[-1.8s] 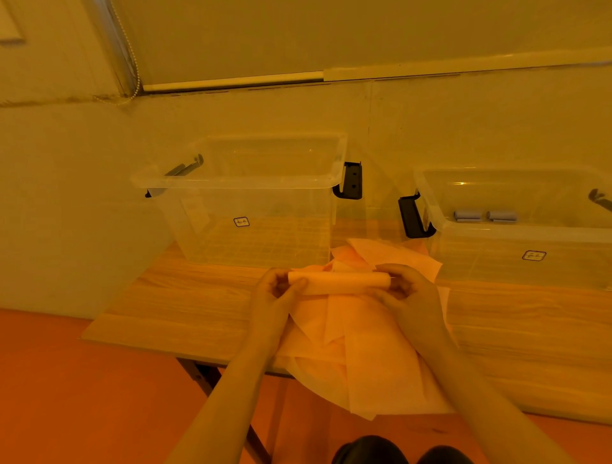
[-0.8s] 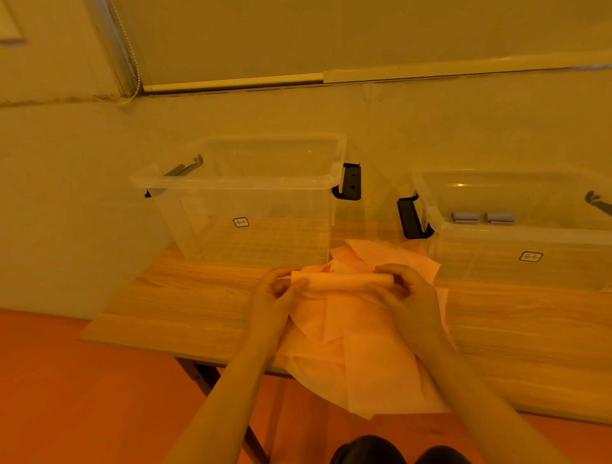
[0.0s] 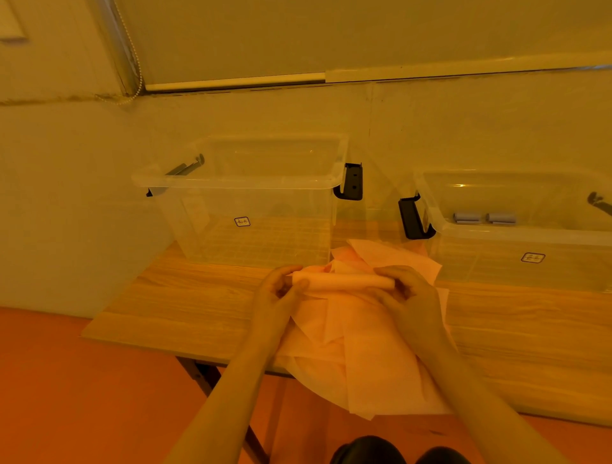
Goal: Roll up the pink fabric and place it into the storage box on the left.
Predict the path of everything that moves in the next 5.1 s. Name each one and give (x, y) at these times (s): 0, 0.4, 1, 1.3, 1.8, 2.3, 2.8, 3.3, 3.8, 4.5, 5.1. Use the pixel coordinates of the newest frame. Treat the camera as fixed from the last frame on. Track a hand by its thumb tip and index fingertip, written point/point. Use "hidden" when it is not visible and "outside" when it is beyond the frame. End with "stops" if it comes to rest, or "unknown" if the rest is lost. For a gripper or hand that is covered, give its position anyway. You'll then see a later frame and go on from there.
pink fabric strip: (343, 282) (346, 283) (345, 282) (348, 279) (346, 259) (378, 203) (402, 145) (416, 146) (424, 79) outside (413, 161)
left hand: (305, 279)/(300, 263) (304, 277)/(308, 271) (309, 282)/(305, 268) (309, 284)/(305, 264) (305, 256)/(300, 236) (322, 174)/(314, 161) (335, 80)/(331, 72) (344, 71)/(342, 65) outside outside (354, 37)/(357, 51)
right hand: (371, 287)/(376, 269) (374, 282)/(378, 269) (372, 285)/(376, 270) (375, 280)/(381, 262) (372, 260)/(375, 247) (406, 170)/(411, 153) (448, 77)/(456, 66) (468, 74)/(476, 57) (488, 3)/outside outside (492, 52)/(489, 29)

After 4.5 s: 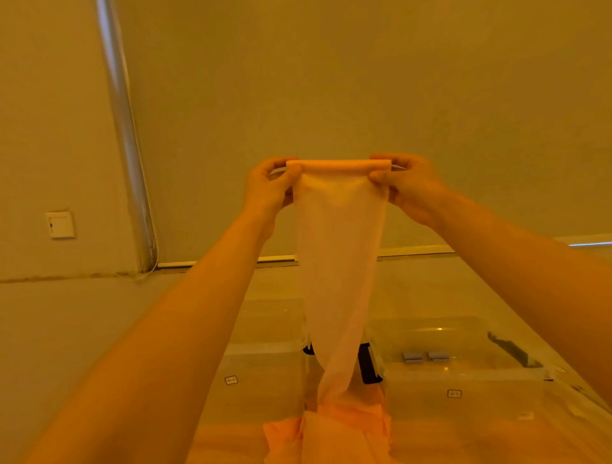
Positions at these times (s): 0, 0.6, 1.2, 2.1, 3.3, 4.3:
pink fabric strip: (339, 244) (347, 343) (354, 340) (358, 351) (362, 364) (359, 363)
left hand: (299, 165)/(295, 159) (306, 278)/(309, 279) (315, 283)/(314, 276) (321, 303)/(319, 291) (327, 321)/(324, 312) (325, 322)/(323, 308)
right hand: (370, 176)/(370, 158) (373, 289)/(371, 274) (376, 287)/(378, 274) (375, 298)/(377, 293) (378, 322)/(381, 311) (381, 321)/(381, 311)

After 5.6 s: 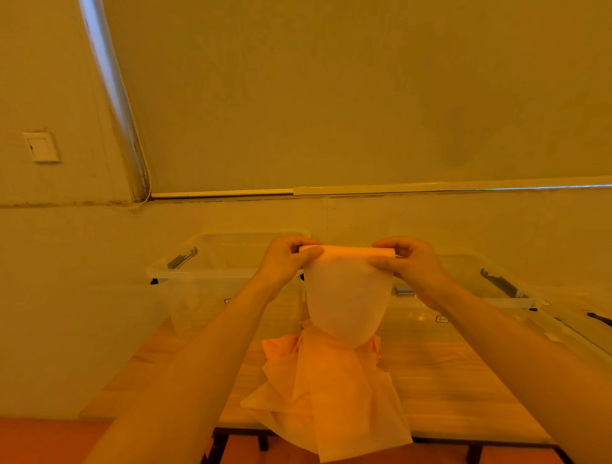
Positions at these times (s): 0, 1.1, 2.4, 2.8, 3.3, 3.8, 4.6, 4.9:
pink fabric strip: (348, 282) (348, 278) (347, 276) (347, 278) (346, 270) (347, 268) (353, 286) (351, 287)
left hand: (319, 245)/(321, 239) (317, 245)/(319, 240) (319, 251)/(319, 243) (324, 253)/(321, 243) (322, 245)/(320, 234) (323, 245)/(322, 229) (328, 202)/(327, 192) (327, 215)/(326, 207)
right hand: (370, 256)/(373, 244) (371, 257)/(373, 245) (370, 255)/(371, 249) (369, 253)/(369, 250) (368, 248)/(367, 243) (368, 241)/(371, 231) (383, 221)/(378, 197) (380, 228)/(377, 215)

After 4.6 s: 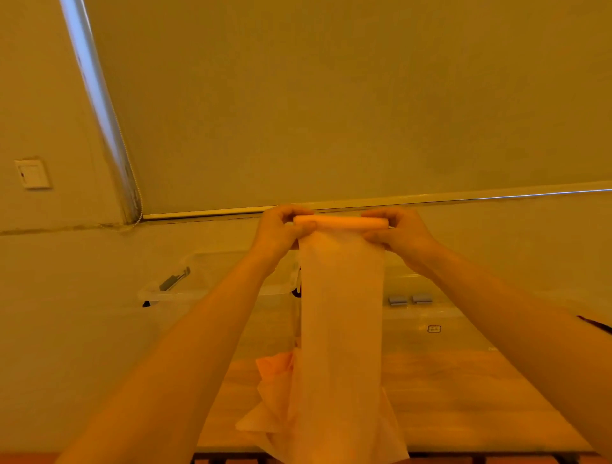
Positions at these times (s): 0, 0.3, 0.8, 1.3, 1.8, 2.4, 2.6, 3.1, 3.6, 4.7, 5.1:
pink fabric strip: (341, 301) (340, 303) (343, 313) (343, 318) (344, 323) (340, 324) (340, 325) (344, 334) (340, 331) (331, 331) (332, 330)
left hand: (314, 221)/(312, 210) (313, 233)/(312, 225) (311, 269)/(311, 260) (313, 282)/(314, 273) (314, 282)/(315, 272) (309, 279)/(310, 275) (312, 286)/(310, 272) (313, 287)/(312, 275) (313, 288)/(313, 276) (308, 285)/(310, 280) (310, 287)/(311, 281)
right hand: (368, 236)/(362, 213) (365, 244)/(362, 231) (358, 262)/(359, 255) (356, 280)/(359, 274) (360, 287)/(361, 272) (358, 288)/(358, 274) (359, 284)/(358, 274) (358, 280)/(359, 274) (358, 282)/(358, 275) (355, 289)/(356, 281) (357, 288)/(356, 282)

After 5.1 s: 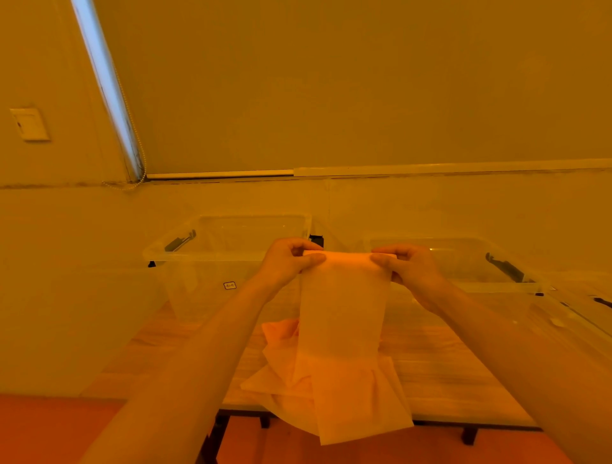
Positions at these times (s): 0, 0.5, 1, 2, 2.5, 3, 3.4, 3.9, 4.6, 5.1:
pink fabric strip: (343, 298) (340, 292) (338, 287) (334, 283) (333, 280) (337, 279) (335, 275) (337, 274) stops
left hand: (322, 254)/(323, 247) (319, 253)/(318, 246) (319, 251)/(315, 243) (312, 254)/(310, 245) (307, 251)/(307, 246) (310, 254)/(310, 248) (308, 251)/(308, 246) (308, 253)/(309, 250) (311, 262)/(309, 251) (314, 269)/(313, 257)
right hand: (372, 257)/(372, 251) (368, 262)/(369, 248) (368, 264)/(370, 246) stops

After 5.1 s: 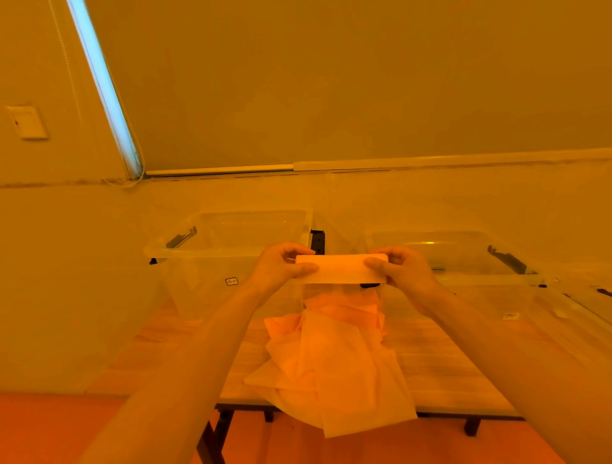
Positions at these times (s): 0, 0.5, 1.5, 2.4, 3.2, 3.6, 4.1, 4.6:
pink fabric strip: (341, 267) (342, 262) (332, 264) (299, 256) (251, 210) (249, 204) (236, 234) (228, 248)
left hand: (316, 264)/(314, 251) (316, 262)/(316, 254) (307, 275)/(313, 255) (271, 272)/(276, 264) (236, 235)/(236, 224) (238, 218)/(237, 215) (231, 242)/(232, 236) (222, 251)/(226, 239)
right hand: (367, 260)/(367, 252) (367, 260)/(368, 251) (363, 259)/(361, 251) (312, 247)/(314, 225) (259, 195)/(269, 176) (253, 193)/(257, 176) (238, 229)/(245, 204) (232, 244)/(235, 227)

